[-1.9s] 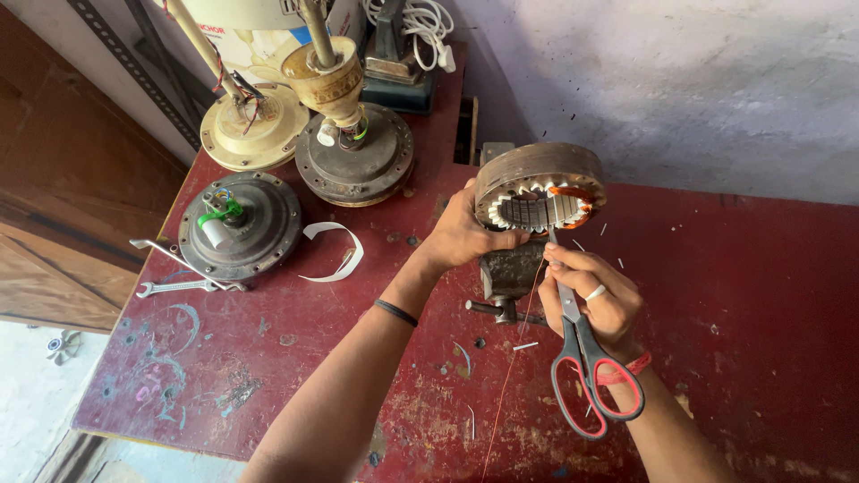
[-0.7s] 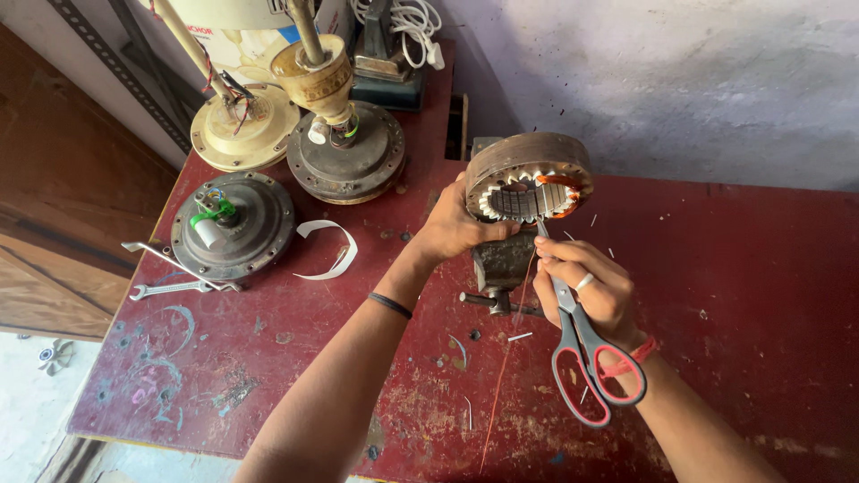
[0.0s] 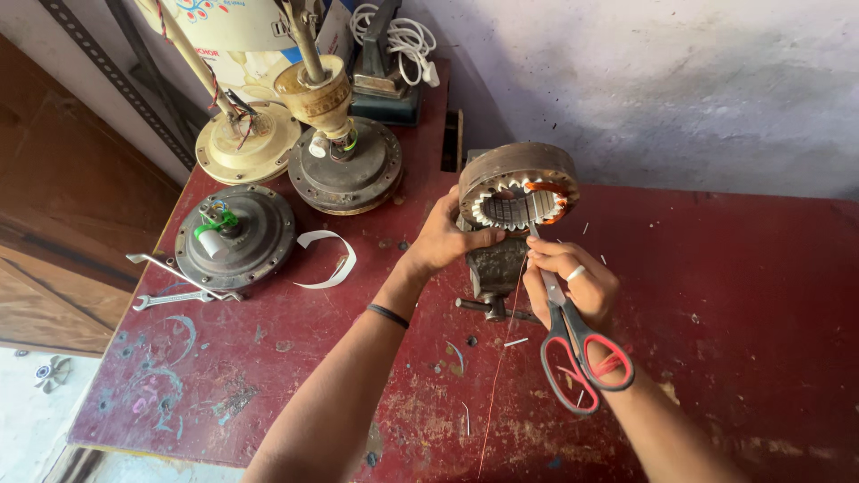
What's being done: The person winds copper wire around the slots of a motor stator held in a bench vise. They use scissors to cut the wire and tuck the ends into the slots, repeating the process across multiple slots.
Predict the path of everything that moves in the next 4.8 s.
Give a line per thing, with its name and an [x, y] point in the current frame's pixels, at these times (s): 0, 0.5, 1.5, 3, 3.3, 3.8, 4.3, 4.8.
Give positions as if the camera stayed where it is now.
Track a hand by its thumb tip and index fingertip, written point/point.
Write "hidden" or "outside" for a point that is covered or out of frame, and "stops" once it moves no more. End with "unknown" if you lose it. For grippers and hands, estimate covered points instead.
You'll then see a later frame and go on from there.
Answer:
red and black scissors: [561, 309] [535, 319] [524, 311] [581, 148] [540, 129] stops
left hand: [501, 241]/[504, 197] [499, 242]/[501, 196] [492, 237]/[496, 196] [494, 241]/[490, 208] [487, 241]/[483, 212] [484, 240]/[484, 211] [486, 237]/[486, 217] [486, 237]/[485, 209]
right hand: [530, 256]/[540, 258] [501, 266]/[507, 257] [492, 254]/[499, 250] [540, 154]/[534, 151] [513, 149]/[511, 151] [518, 154]/[516, 156] [515, 145]/[509, 150] [517, 144]/[510, 146]

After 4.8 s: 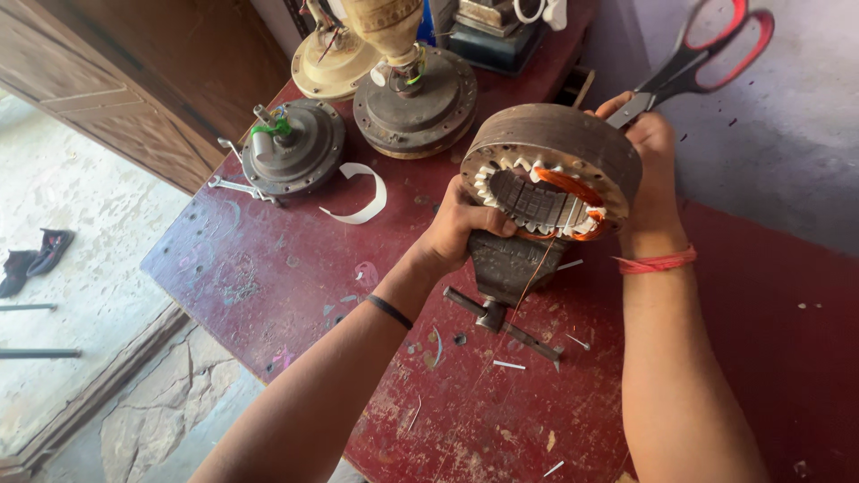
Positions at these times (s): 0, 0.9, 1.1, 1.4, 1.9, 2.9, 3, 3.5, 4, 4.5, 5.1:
red and black scissors: [644, 99] [590, 91] [583, 90] [583, 83] [594, 82] [609, 77] [602, 77] [637, 68] [639, 90] [639, 82] [657, 100]
left hand: [510, 226]/[526, 191] [512, 225]/[522, 196] [512, 226]/[523, 200] [509, 227]/[522, 197] [509, 228]/[526, 205] [516, 233]/[532, 193] [519, 233]/[533, 194] [517, 236]/[528, 168] [522, 238]/[535, 158] stops
right hand: [607, 115]/[598, 116] [592, 127]/[588, 122] [587, 126]/[581, 121] [575, 129]/[570, 123] [582, 124]/[573, 118] [566, 124]/[570, 124] [566, 122]/[566, 124] [581, 118]/[590, 119] [581, 147]/[589, 152] [591, 144]/[598, 142] [594, 144]/[601, 152]

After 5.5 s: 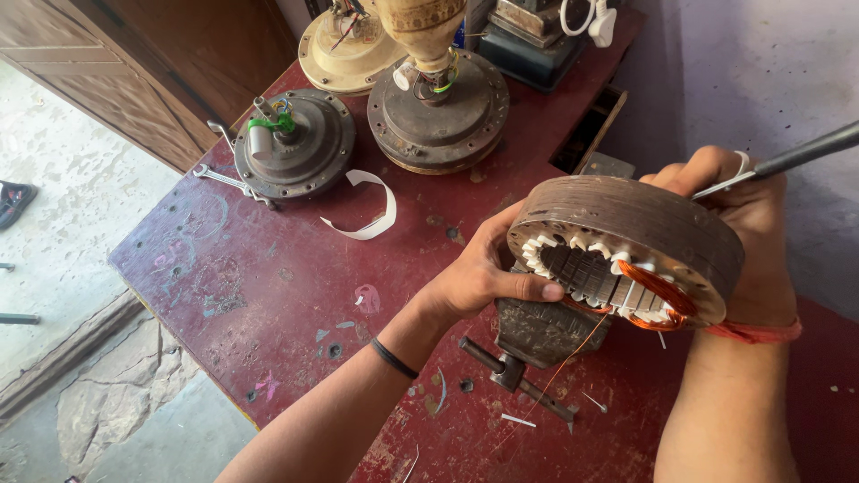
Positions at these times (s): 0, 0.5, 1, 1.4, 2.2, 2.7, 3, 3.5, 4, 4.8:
red and black scissors: [754, 173] [758, 182] [766, 187] [763, 174] [766, 176] [752, 190] [767, 204] [752, 182] [740, 178] [753, 188]
right hand: [672, 219]/[669, 217] [665, 224]/[669, 225] [677, 215]/[678, 222] [672, 216]/[672, 217] [668, 224]/[674, 227] [661, 233]/[668, 238] [664, 232]/[672, 245] [674, 211]/[673, 216] [666, 214]/[666, 221] [661, 221]/[669, 231]

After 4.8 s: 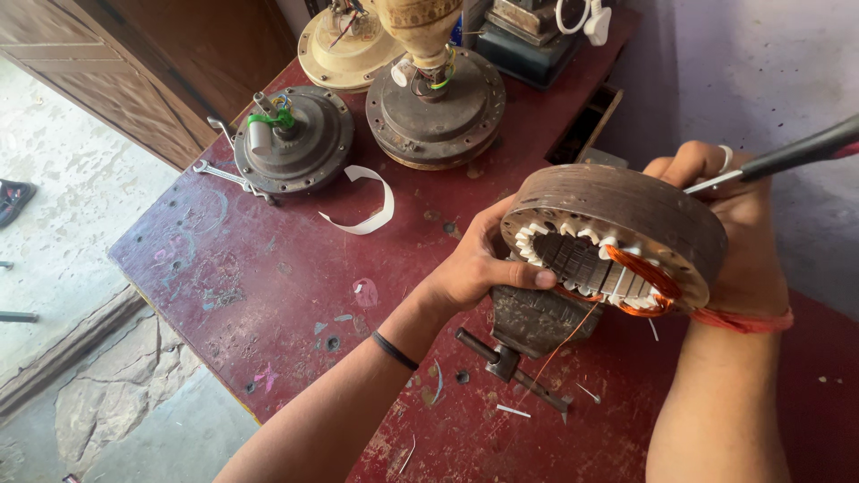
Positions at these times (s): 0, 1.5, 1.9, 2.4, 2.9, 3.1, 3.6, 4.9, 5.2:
red and black scissors: [744, 172] [754, 367] outside stops
thin copper wire: [557, 349] [557, 349] [557, 349] [557, 349] [557, 349] [557, 349] [557, 349] [446, 482] [418, 482]
left hand: [549, 282]/[563, 200] [537, 292]/[560, 209] [538, 287]/[571, 223] [532, 291]/[576, 206] [532, 295]/[575, 196] [532, 295]/[578, 213] [533, 302]/[578, 211] [534, 291]/[572, 244] [529, 294]/[572, 213]
right hand: [654, 209]/[662, 219] [689, 367]/[682, 375] outside [541, 299]/[622, 224] [565, 306]/[613, 236] [568, 309]/[608, 239] [572, 310]/[622, 246] outside [479, 481]/[505, 470]

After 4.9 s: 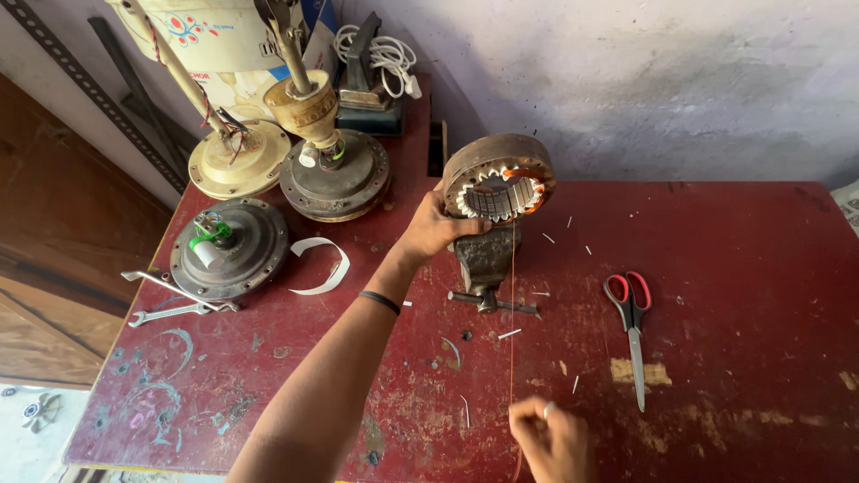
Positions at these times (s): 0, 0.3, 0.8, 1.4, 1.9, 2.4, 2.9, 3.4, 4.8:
thin copper wire: [513, 352] [506, 327] [506, 327] [506, 327] [514, 300] [510, 357] [497, 333] [491, 356] [510, 302]
left hand: [487, 228]/[488, 196] [486, 229]/[480, 177] [481, 226]/[475, 174] [484, 226]/[477, 169] [479, 222]/[475, 177] [482, 229]/[482, 184] [458, 254]/[434, 200] [497, 286]/[508, 267] [523, 449]/[518, 477]
right hand: [517, 419]/[515, 421] [522, 382]/[531, 369] [500, 218]/[514, 179] [506, 219]/[517, 180] [523, 315]/[521, 311] [514, 460]/[520, 465] [501, 373]/[501, 367] [502, 404]/[501, 407] [536, 313]/[523, 321]

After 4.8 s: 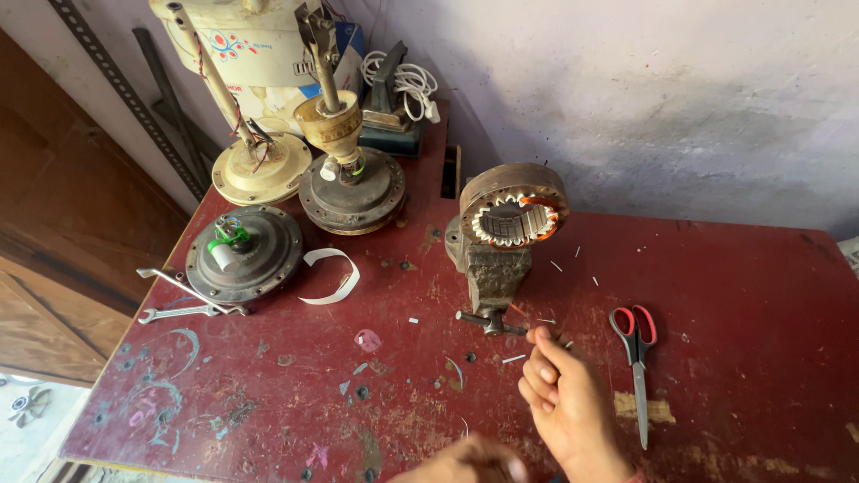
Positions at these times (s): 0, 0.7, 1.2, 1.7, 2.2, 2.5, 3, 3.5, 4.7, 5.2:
thin copper wire: [523, 319] [541, 320] [548, 269] [513, 220] [517, 217] [511, 220] [518, 255] [515, 268] [505, 259] [508, 259]
left hand: [527, 469]/outside [518, 297]/[531, 257] [520, 270]/[514, 260] [485, 261]/[476, 254] [459, 203]/[486, 210] [468, 213]/[484, 217] [505, 247]/[502, 204] stops
right hand: [546, 334]/[533, 340] [559, 336]/[544, 344] [557, 288]/[552, 286] [522, 213]/[529, 214] [520, 209]/[526, 214] [516, 222]/[528, 218] [519, 272]/[524, 266] [524, 284]/[512, 287] [503, 257]/[507, 253] [510, 277]/[513, 273]

